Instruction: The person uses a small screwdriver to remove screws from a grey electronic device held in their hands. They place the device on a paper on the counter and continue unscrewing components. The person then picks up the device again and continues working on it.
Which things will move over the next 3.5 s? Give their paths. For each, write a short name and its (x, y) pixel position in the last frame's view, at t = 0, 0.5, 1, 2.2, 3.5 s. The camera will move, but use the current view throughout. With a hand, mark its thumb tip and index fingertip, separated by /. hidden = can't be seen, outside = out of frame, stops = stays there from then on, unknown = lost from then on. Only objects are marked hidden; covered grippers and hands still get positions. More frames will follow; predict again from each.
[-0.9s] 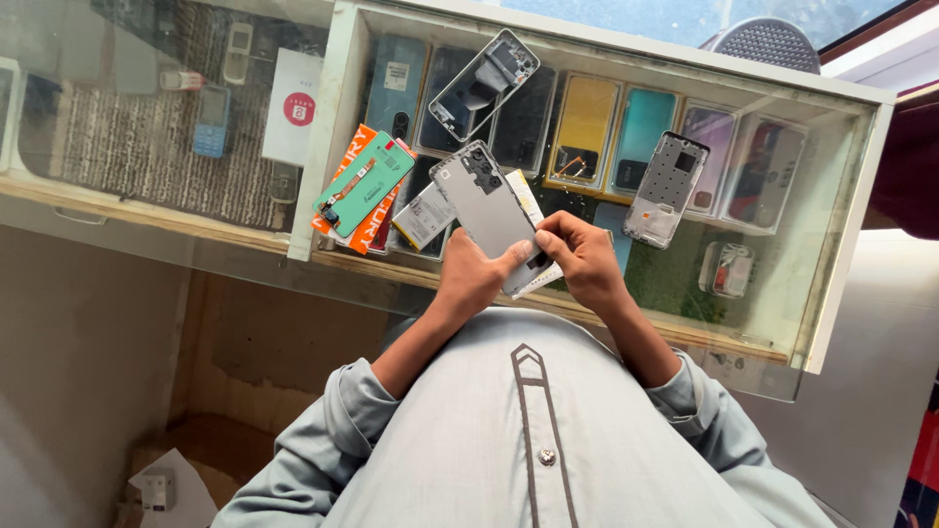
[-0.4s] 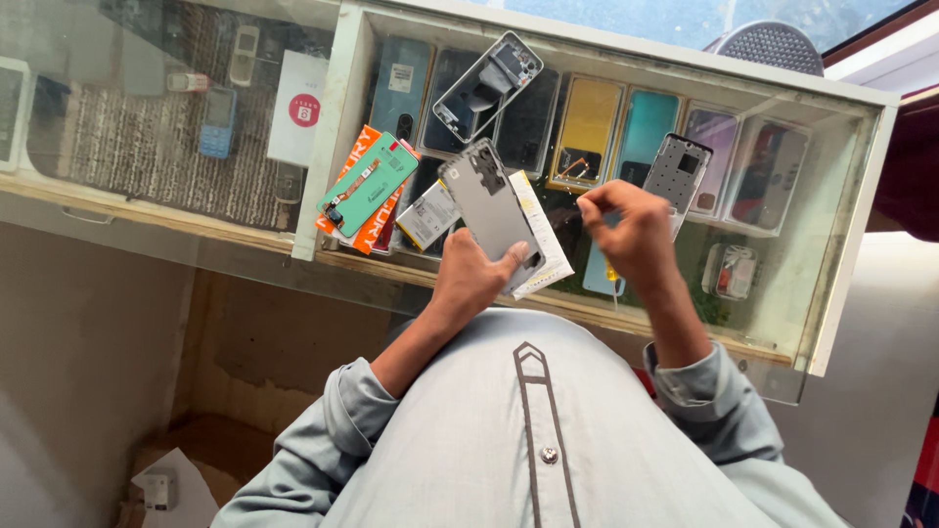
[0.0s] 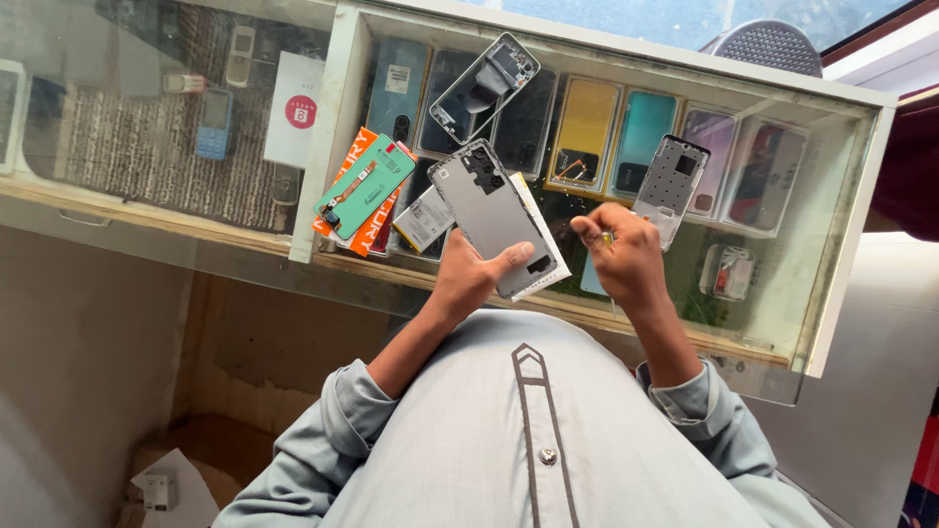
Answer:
left hand: (528, 249)/(525, 238) (520, 237)/(522, 234) stops
right hand: (573, 220)/(589, 227) (547, 236)/(544, 247) (538, 227)/(542, 252) (536, 227)/(540, 254) (540, 242)/(535, 242)

